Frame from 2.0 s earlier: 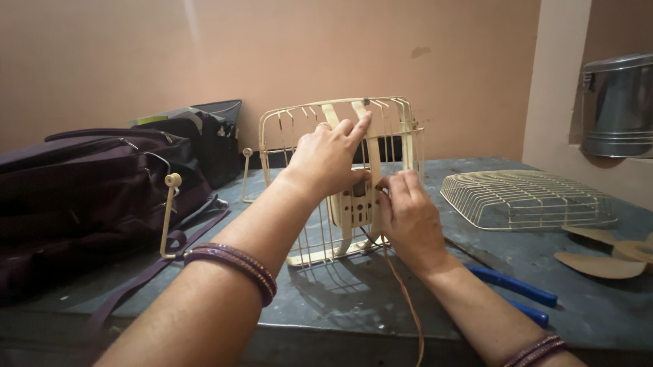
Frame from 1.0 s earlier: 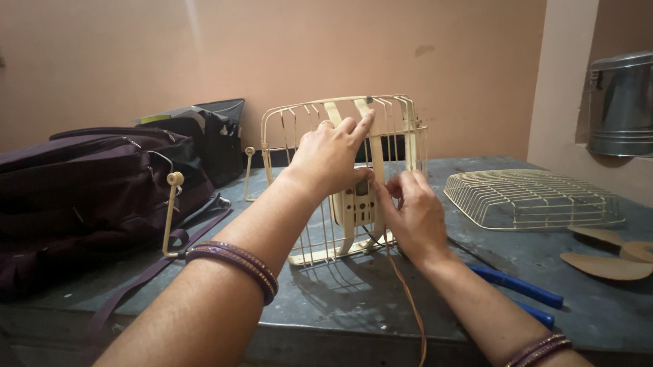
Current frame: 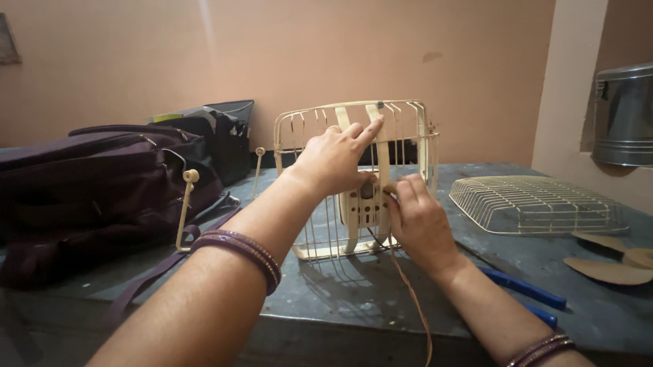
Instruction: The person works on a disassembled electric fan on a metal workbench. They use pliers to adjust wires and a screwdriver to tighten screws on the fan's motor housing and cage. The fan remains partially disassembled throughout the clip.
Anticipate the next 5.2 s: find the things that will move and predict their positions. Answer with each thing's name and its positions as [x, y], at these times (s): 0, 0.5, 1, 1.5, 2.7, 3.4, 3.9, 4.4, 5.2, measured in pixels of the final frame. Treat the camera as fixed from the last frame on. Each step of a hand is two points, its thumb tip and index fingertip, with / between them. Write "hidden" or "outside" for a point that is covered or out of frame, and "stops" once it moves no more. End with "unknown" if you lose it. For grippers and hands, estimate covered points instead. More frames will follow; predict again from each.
blue-handled pliers: [507, 286] [507, 286] [507, 286] [507, 286] [507, 286] [507, 286] [507, 286] [507, 286] [450, 273]
left hand: [373, 182]/[381, 114] [373, 182]/[380, 115] [356, 190]/[379, 120] [356, 195]/[386, 122] [357, 198]/[389, 121] [357, 187]/[384, 120] [359, 188]/[384, 122] [357, 189]/[383, 123] [350, 181]/[385, 123]
right hand: [385, 198]/[390, 188] [387, 199]/[388, 192] [335, 230]/[330, 221] [221, 266]/[217, 252] [220, 266]/[215, 255] [358, 210]/[369, 199] [356, 206]/[366, 204] [356, 212]/[369, 206] [466, 295]/[474, 280]

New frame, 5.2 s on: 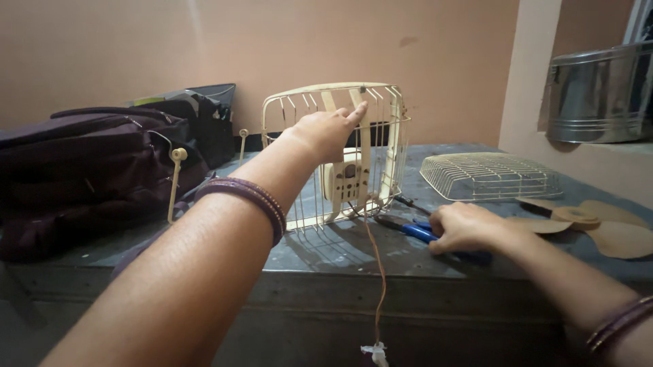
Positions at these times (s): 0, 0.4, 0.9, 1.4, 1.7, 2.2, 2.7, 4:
blue-handled pliers: [423, 233] [433, 224] [450, 207] [402, 220] [396, 223] [393, 218] [393, 217] [391, 199]
right hand: [436, 250]/[443, 238] [433, 229]/[449, 238] [459, 193]/[457, 211] [417, 213]/[384, 230] [414, 217]/[387, 235] [409, 211]/[381, 232] [409, 210]/[382, 231] [413, 227]/[426, 221]

